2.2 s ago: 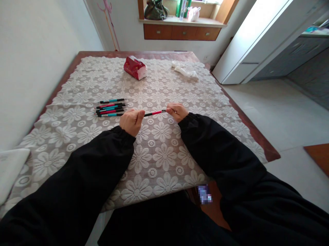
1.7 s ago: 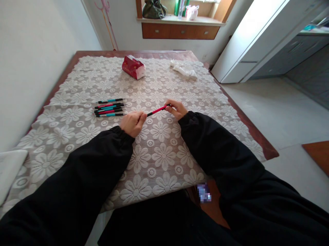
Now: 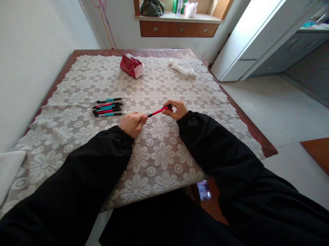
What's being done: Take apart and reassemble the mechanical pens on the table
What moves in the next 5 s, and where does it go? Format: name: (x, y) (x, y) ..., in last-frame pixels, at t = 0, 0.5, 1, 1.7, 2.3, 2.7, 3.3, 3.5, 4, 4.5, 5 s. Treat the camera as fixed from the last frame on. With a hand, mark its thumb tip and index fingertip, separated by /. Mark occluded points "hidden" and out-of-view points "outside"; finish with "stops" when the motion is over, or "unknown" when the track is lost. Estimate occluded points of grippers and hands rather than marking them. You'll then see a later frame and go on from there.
red and black mechanical pen: (158, 111) (158, 115) (156, 110) (157, 111) (155, 109) (181, 97) (182, 94) stops
blue and black mechanical pen: (108, 114) (108, 114) (108, 114) (108, 114) (108, 114) (108, 114) (110, 114) (115, 110) (139, 113) (145, 116) (145, 116)
left hand: (146, 117)/(143, 125) (146, 118)/(142, 126) (143, 113)/(141, 122) (145, 115)/(143, 124) (145, 114)/(144, 116) (144, 119)/(145, 116) (120, 116)/(119, 115) (125, 110)/(126, 110) (143, 115)/(140, 112) (143, 118)/(144, 118) (143, 116)/(142, 121)
right hand: (160, 112)/(162, 109) (157, 117)/(161, 117) (162, 108)/(159, 107) (171, 106)/(166, 109) (164, 104)/(159, 106) (185, 97)/(183, 97) (161, 99)/(157, 98) (144, 108)/(141, 103) (150, 112)/(147, 112) (149, 118)/(148, 118) (148, 117)/(148, 118)

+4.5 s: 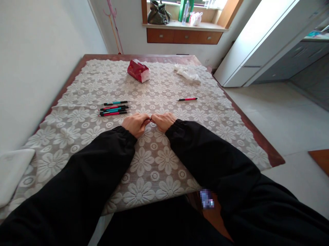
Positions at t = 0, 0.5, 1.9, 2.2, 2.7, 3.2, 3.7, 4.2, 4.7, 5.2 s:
blue and black mechanical pen: (151, 119) (150, 120) (151, 117) (150, 117) (150, 119) (152, 118) (157, 117) (159, 116) (158, 117) (158, 120)
black pen grip section: hidden hidden hidden hidden hidden (147, 119) (146, 118) (144, 117) (142, 116) (140, 118)
left hand: (148, 121)/(149, 121) (148, 120)/(147, 124) (149, 118)/(148, 119) (148, 118)/(147, 120) (151, 120)/(150, 116) (148, 117)/(147, 122) (146, 119)/(148, 117) (142, 114)/(143, 119) (146, 117)/(145, 117) (146, 117)/(146, 118)
right hand: (154, 121)/(152, 121) (153, 121)/(152, 121) (151, 117)/(153, 119) (151, 118)/(152, 119) (150, 119)/(150, 118) (149, 120)/(150, 118) (152, 116)/(152, 117) (155, 115)/(153, 117) (153, 117)/(153, 119) (155, 120)/(154, 121)

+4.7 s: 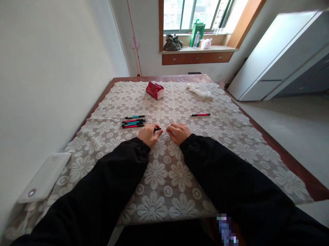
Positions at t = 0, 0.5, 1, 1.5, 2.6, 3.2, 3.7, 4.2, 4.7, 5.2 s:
left hand: (161, 131)/(159, 130) (161, 130)/(161, 131) (161, 133)/(160, 132) (159, 131)/(162, 133) (153, 133)/(160, 129) (156, 134)/(161, 131) stops

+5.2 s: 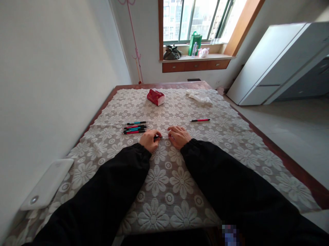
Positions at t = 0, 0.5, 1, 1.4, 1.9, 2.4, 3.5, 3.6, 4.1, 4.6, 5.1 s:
right hand: (170, 137)/(168, 137) (172, 139)/(169, 139) (169, 138)/(168, 138) (168, 139)/(166, 139) (171, 137)/(168, 138) (172, 134)/(170, 135) (165, 138)/(166, 134) (167, 136)/(168, 132) (167, 136)/(168, 138) (180, 133)/(173, 130) (174, 134)/(171, 134)

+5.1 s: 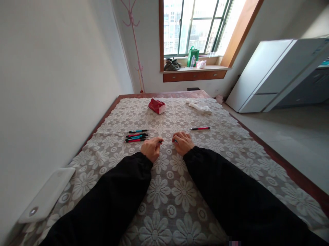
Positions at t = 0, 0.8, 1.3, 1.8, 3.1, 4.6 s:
blue and black mechanical pen: (177, 141) (179, 141) (178, 141) (177, 138) (169, 145) (169, 144)
left hand: (159, 144)/(163, 141) (158, 149)/(171, 141) (155, 150)/(170, 141) (154, 150)/(169, 140) (165, 147)/(166, 143) (167, 147)/(165, 144)
right hand: (176, 143)/(173, 142) (171, 141)/(170, 137) (172, 144)/(170, 135) (178, 139)/(175, 139) (170, 145)/(169, 145) (168, 146)/(169, 146)

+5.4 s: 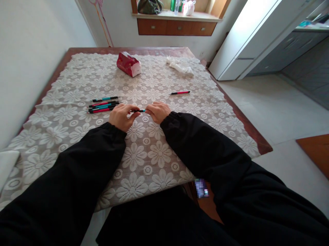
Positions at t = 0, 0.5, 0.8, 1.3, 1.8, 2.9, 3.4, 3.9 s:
blue and black mechanical pen: (145, 111) (147, 108) (147, 110) (146, 111) (146, 109) (147, 108) (142, 106) (144, 103)
left hand: (139, 112)/(138, 110) (135, 109)/(135, 114) (137, 111)/(135, 113) (136, 111)/(135, 116) (137, 111)/(137, 116) (135, 110)/(135, 116) (128, 103)/(128, 114) (131, 105)/(131, 107)
right hand: (144, 111)/(146, 113) (144, 109)/(145, 110) (144, 110)/(146, 112) (143, 111)/(144, 112) (143, 111)/(143, 109) (144, 109)/(146, 109) (145, 107)/(146, 107) (150, 98)/(149, 101)

